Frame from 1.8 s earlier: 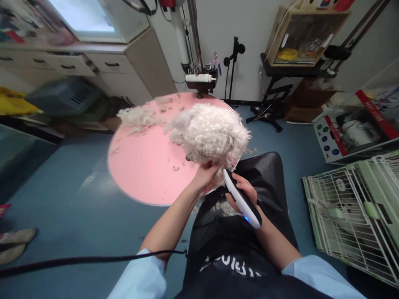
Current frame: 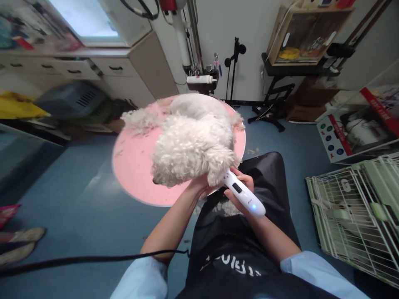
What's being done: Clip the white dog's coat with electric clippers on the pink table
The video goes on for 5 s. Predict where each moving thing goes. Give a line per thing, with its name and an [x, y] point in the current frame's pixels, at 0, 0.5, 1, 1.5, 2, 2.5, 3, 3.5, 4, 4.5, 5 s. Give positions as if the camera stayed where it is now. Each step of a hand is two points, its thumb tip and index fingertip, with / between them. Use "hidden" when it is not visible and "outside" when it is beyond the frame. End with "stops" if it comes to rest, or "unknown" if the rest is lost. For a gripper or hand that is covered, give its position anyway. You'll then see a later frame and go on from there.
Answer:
white and black electric clippers: [244, 193] [250, 204] [240, 209] [238, 201] [250, 185] [249, 203] [241, 201] [251, 206] [241, 208] [238, 202] [245, 196]
small white curly dog: hidden [201, 131] [202, 123] [204, 123] [206, 123] [209, 125] [207, 126] [208, 126] [212, 127] [207, 126] [206, 126]
right hand: [225, 192]/[237, 181] [229, 202]/[239, 188] [225, 199]/[230, 193] [226, 193]/[228, 185] [233, 195]/[235, 178] [234, 207]/[246, 190] [224, 203]/[239, 185] [230, 205]/[247, 188] [226, 194]/[231, 192] [223, 196]/[233, 189] [229, 192]/[232, 180]

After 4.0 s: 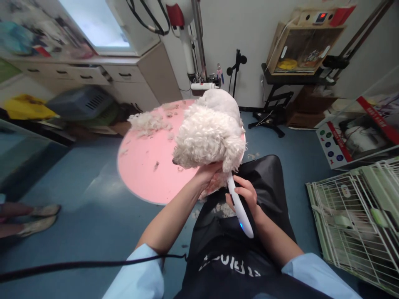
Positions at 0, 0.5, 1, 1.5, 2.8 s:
white and black electric clippers: [239, 206] [236, 201] [243, 194] [258, 177] [250, 171]
small white curly dog: [213, 129] [208, 128] [207, 128] [206, 128] [199, 131]
left hand: [228, 162]/[224, 163] [227, 161]/[223, 162] [226, 161]/[222, 162] [230, 163]/[227, 163] [220, 169]/[217, 162]
right hand: [225, 193]/[230, 190] [222, 195]/[232, 188] [228, 191]/[231, 179] [243, 177]/[251, 170] [243, 169]/[244, 165]

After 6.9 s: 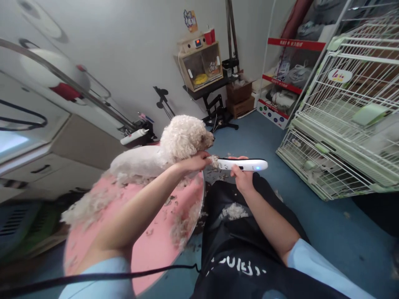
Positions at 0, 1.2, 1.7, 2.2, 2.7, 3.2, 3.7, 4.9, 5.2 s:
white and black electric clippers: [242, 164] [245, 161] [236, 160] [229, 159] [223, 170] [218, 174] [243, 152] [213, 132] [229, 137]
small white curly dog: [164, 154] [163, 149] [162, 150] [160, 150] [158, 150] [155, 151] [154, 150] [150, 151] [151, 151]
left hand: [213, 162]/[212, 164] [213, 154]/[213, 153] [213, 151]/[212, 150] [212, 150]/[212, 149] [211, 151]/[211, 148] [213, 149]/[211, 149] [212, 155]/[213, 150] [212, 158]/[210, 153] [210, 154]/[209, 148]

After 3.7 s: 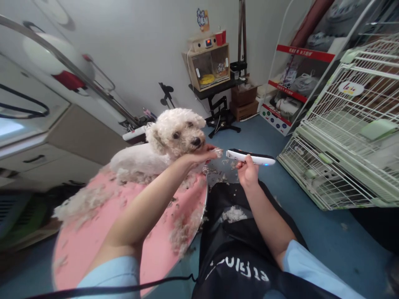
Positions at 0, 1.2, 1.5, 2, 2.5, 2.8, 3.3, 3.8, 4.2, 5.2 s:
white and black electric clippers: [251, 158] [224, 135] [239, 141] [241, 152] [235, 168] [238, 164] [241, 159] [232, 170] [244, 156] [239, 150]
right hand: [244, 155]/[247, 156] [213, 149]/[219, 148] [229, 144]/[232, 145] [236, 148]/[235, 148] [223, 171]/[229, 159] [230, 164]/[234, 156] [232, 155]/[235, 153] [220, 171]/[229, 158] [241, 153]/[241, 151] [233, 149]/[236, 146]

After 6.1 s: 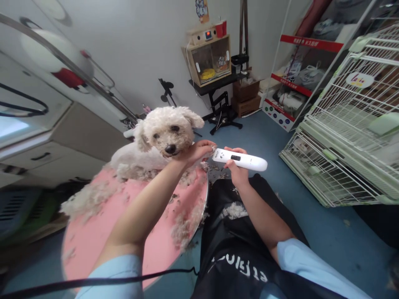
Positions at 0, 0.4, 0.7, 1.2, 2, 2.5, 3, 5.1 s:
white and black electric clippers: [240, 160] [232, 164] [235, 163] [216, 167] [225, 180] [221, 176] [217, 173] [202, 177]
small white curly dog: [156, 143] [155, 144] [155, 143] [156, 145] [162, 152] [162, 159] [161, 157] hidden
left hand: [213, 150]/[216, 148] [211, 147]/[215, 148] [211, 150]/[215, 151] [210, 152]/[213, 155] [194, 173]/[192, 174] [196, 180]/[192, 181] [198, 179]/[194, 184] unknown
right hand: [228, 159]/[234, 152] [218, 168]/[224, 157] [220, 167]/[226, 155] [211, 180]/[213, 171] [215, 184]/[215, 179] unknown

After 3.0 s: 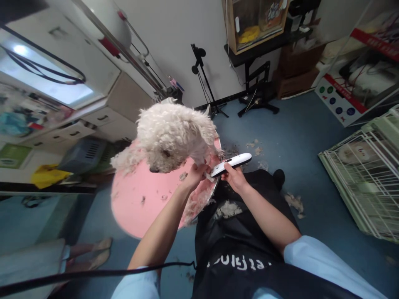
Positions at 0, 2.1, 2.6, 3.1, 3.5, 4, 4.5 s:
white and black electric clippers: [231, 164] [214, 165] [213, 167] [228, 166] [231, 169] stops
small white curly dog: [177, 137] hidden hidden hidden [172, 156] [172, 156] [169, 154]
right hand: [223, 163]/[224, 163] [209, 169]/[214, 169] [209, 174]/[213, 171] [223, 172]/[222, 165] [224, 167]/[226, 169] [223, 164]/[225, 169] [221, 170]/[224, 168]

